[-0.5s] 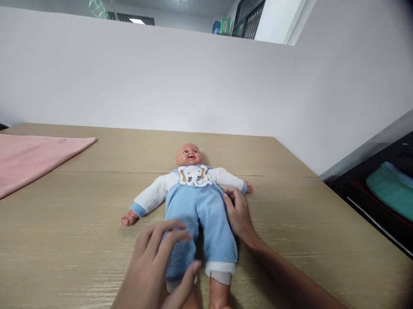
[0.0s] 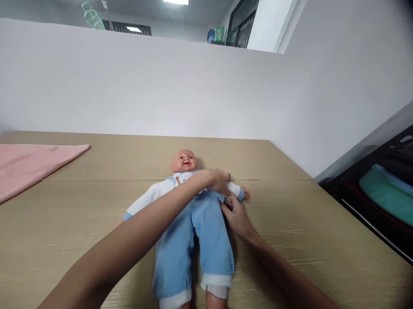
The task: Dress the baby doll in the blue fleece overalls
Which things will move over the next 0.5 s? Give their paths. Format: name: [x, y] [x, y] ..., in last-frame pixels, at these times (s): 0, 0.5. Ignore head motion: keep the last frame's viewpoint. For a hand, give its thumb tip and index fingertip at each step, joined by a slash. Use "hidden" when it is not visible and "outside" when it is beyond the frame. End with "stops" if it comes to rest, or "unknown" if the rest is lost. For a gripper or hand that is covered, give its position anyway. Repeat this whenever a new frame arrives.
left hand: [227, 198]/[227, 185] [224, 172]/[225, 167]

